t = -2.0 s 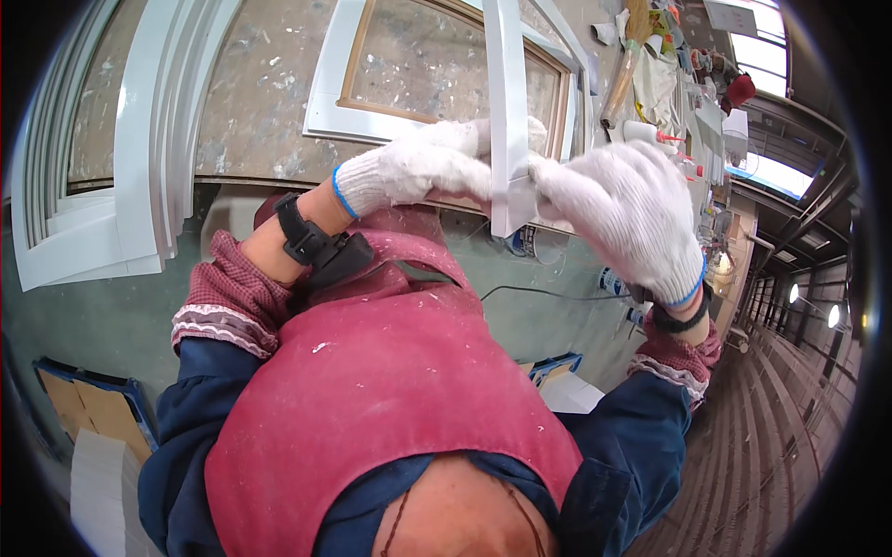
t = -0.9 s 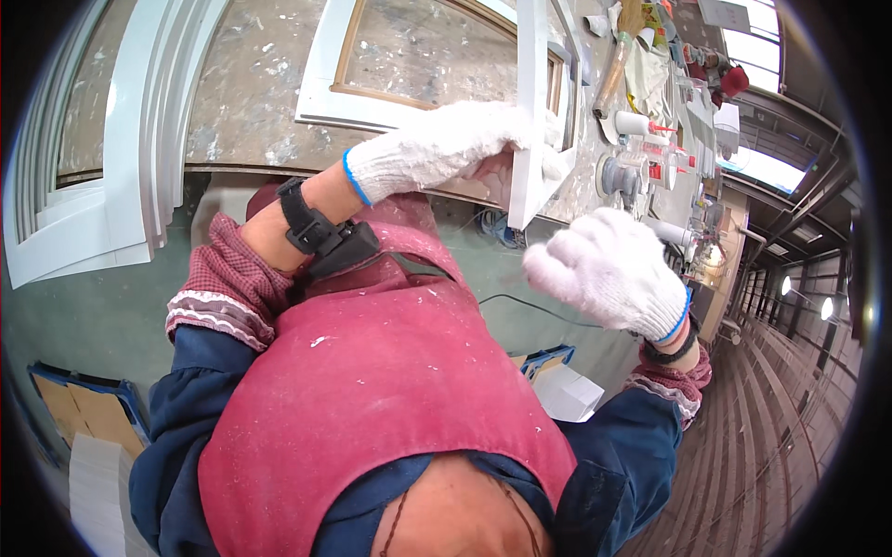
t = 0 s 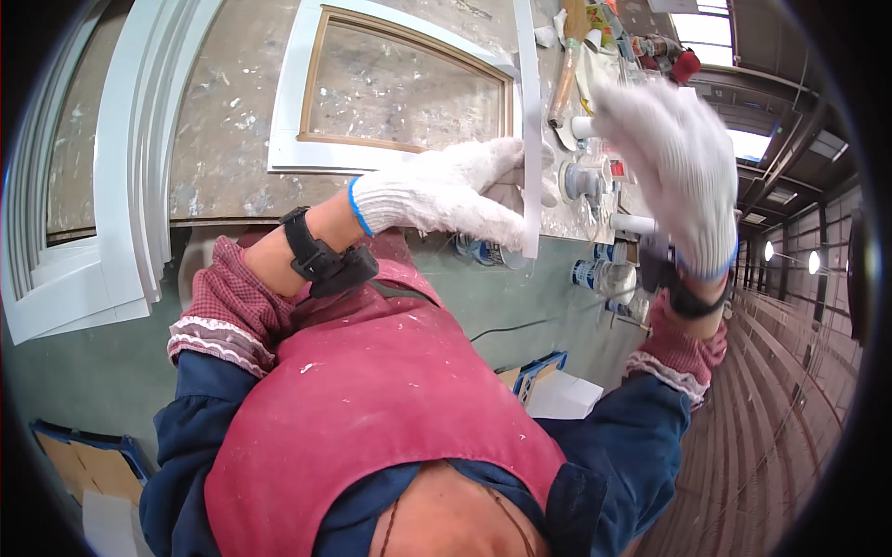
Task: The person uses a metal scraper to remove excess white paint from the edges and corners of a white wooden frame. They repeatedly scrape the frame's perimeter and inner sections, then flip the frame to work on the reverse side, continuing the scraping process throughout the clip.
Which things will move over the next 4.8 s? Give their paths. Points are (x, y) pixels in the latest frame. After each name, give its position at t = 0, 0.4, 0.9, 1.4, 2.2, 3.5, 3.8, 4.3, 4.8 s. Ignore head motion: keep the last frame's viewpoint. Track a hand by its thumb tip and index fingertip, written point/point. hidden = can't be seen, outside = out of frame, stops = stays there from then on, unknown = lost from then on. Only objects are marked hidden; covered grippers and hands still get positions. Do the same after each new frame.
metal scraper blade: (523, 86) outside (524, 264) (522, 198) (512, 97) (472, 162) (463, 279) (444, 38) (382, 13)
white wooden frame: (530, 111) (541, 107) (520, 99) (519, 105) (527, 113) (493, 103) (483, 108) (459, 122) (438, 116)
left hand: (525, 235)/(554, 173) (515, 245)/(555, 173) (514, 240)/(551, 167) (514, 234)/(542, 175) (516, 266)/(547, 186) (472, 241)/(502, 185) (459, 225)/(483, 174) (430, 225)/(448, 174) (418, 225)/(436, 182)
right hand: (610, 132)/(600, 92) outside (564, 253)/(531, 244) (551, 44)/(537, 23) (556, 99)/(555, 92) (527, 176)/(496, 152) (505, 271)/(493, 262) (479, 66)/(467, 41) (413, 31)/(408, 22)

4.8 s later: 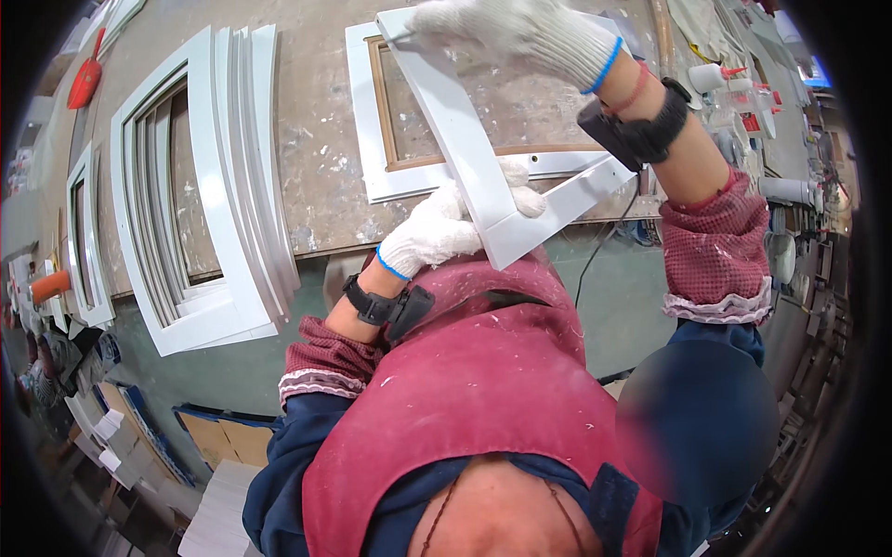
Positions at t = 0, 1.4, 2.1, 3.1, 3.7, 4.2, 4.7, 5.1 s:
metal scraper blade: (400, 39) hidden (568, 168) (629, 172) (626, 96) (624, 147) (623, 309) (639, 159)
white wooden frame: (509, 118) (510, 93) (510, 106) (493, 105) (478, 113) (487, 112) (489, 99) (485, 64)
left hand: (508, 241)/(530, 187) (393, 197)/(389, 162) (366, 207)/(366, 184) (491, 188)/(522, 142) (465, 235)/(467, 198) (481, 233)/(472, 192) (487, 220)/(469, 175) (487, 216)/(449, 165)
right hand: (438, 44)/(434, 34) (566, 228)/(557, 204) (576, 186)/(571, 168) (632, 186)/(637, 174) (626, 109)/(628, 93) (620, 168)/(628, 146) (624, 304)/(634, 290) (643, 180)/(633, 153)

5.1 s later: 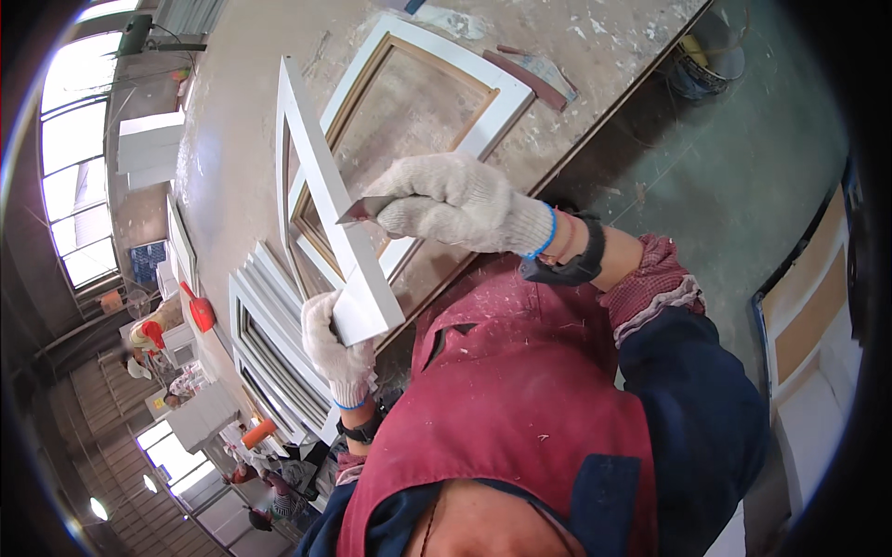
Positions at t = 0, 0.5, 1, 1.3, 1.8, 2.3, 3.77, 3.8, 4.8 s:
metal scraper blade: (362, 210) (277, 54) (343, 152) (469, 382) (550, 147) (573, 133) (516, 74) (525, 69) (577, 180)
white wooden frame: (318, 202) (315, 219) (324, 207) (337, 200) (381, 219) (397, 208) (282, 372) stops
white wooden frame: (393, 139) (393, 139) (393, 139) (393, 139) (393, 139) (393, 139) (401, 156) (403, 155) (401, 202)
left hand: (373, 314)/(339, 298) (366, 324)/(345, 316) (379, 312)/(346, 297) (377, 298)/(355, 280) (457, 278)/(435, 237) (359, 302)/(342, 305) (325, 436)/(336, 437) (318, 425)/(327, 425) (425, 293)/(411, 251)
right hand: (384, 217)/(362, 205) (285, 70)/(293, 87) (353, 176)/(343, 164) (476, 339)/(449, 334) (535, 166)/(528, 153) (560, 144)/(559, 139) (503, 101)/(503, 86) (509, 95)/(511, 78) (563, 202)/(559, 185)

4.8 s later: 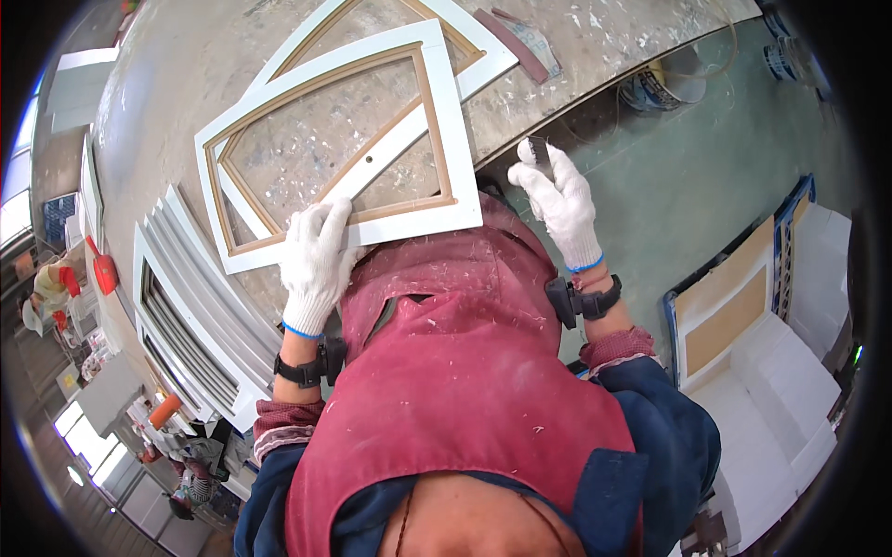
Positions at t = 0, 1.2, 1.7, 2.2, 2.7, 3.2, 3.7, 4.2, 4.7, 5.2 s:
metal scraper blade: (539, 152) (470, 62) (481, 127) (527, 124) (567, 123) (602, 124) (653, 91) (664, 85) outside (223, 154)
white wooden frame: (334, 150) (335, 183) (339, 173) (344, 157) (360, 148) (395, 119) (414, 107) (415, 94) (342, 140) (356, 140)
left hand: (354, 250)/(347, 201) (379, 275)/(387, 245) (384, 268)/(392, 236) (414, 237)/(414, 205) (405, 226)/(395, 202) (291, 248)/(278, 240) (287, 267)/(298, 242) (290, 271)/(296, 231) (320, 273)/(318, 220) (340, 261)/(342, 219)
right hand: (522, 170)/(517, 154) (468, 60)/(470, 47) (492, 141)/(485, 121) (533, 252)/(520, 234) (524, 184)/(509, 155) (580, 135)/(585, 96) (633, 100)/(630, 97) (641, 89)/(644, 97) (628, 22)/(632, 8) (233, 151)/(225, 145)

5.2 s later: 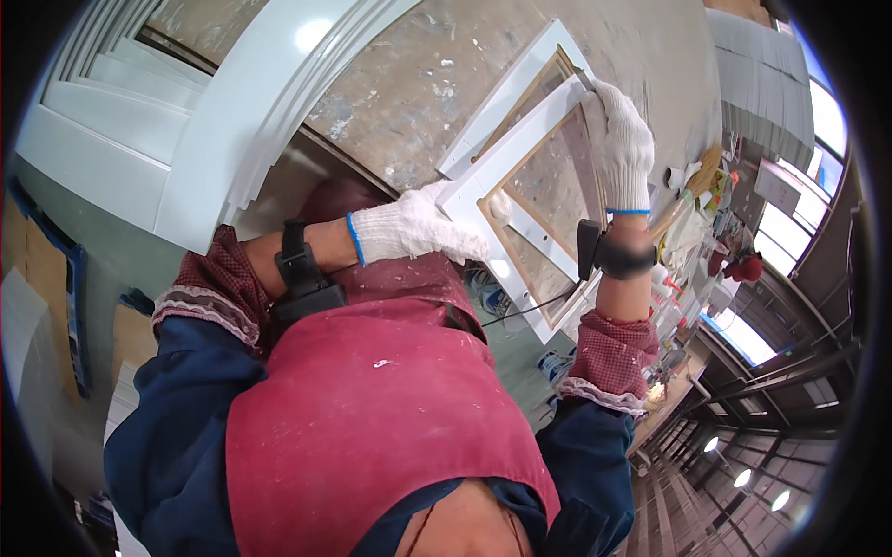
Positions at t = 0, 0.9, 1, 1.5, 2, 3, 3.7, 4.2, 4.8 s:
metal scraper blade: (584, 79) (501, 159) (511, 138) (626, 114) (553, 327) (581, 216) (545, 97) (524, 34) (610, 209)
white wooden frame: (544, 209) (554, 204) (551, 202) (546, 197) (578, 210) (599, 179) (587, 163) (587, 147) (645, 172)
left hand: (482, 250)/(489, 212) (471, 252)/(481, 211) (477, 254)/(489, 214) (478, 252)/(490, 217) (509, 258)/(538, 213) (538, 140)/(531, 138) (468, 93)/(513, 118) (516, 144)/(530, 132) (634, 245)/(631, 195)
right hand: (588, 104)/(593, 90) (507, 187)/(506, 166) (528, 156)/(527, 143) (613, 132)/(623, 125) (529, 320)/(565, 293) (582, 238)/(594, 215) (555, 124)/(559, 105) (545, 50)/(541, 32) (639, 252)/(649, 222)

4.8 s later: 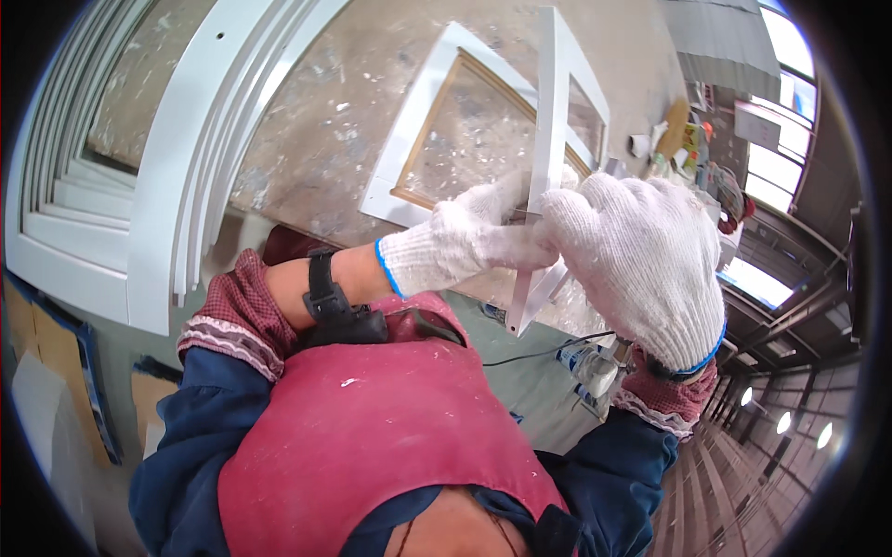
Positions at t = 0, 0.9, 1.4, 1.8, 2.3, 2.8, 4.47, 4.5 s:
metal scraper blade: (527, 214) (635, 34) (577, 104) (505, 257) (501, 282) (485, 303) (634, 229) (633, 233)
white wooden frame: (569, 160) (579, 215) (568, 189) (565, 175) (510, 154) (518, 158) (522, 211) (520, 211)
left hand: (564, 246)/(564, 188) (577, 311)/(594, 231) (553, 211)/(566, 196) (446, 103)/(542, 161) (411, 112)/(415, 108) (500, 224)/(528, 181) (434, 300)/(457, 275) (433, 299)/(456, 274)
right hand: (571, 252)/(574, 218) (663, 62)/(665, 43) (612, 139)/(601, 105) (554, 280)/(546, 262) (510, 304)/(512, 284) (489, 320)/(492, 303) (624, 245)/(627, 231) (624, 248)/(628, 235)

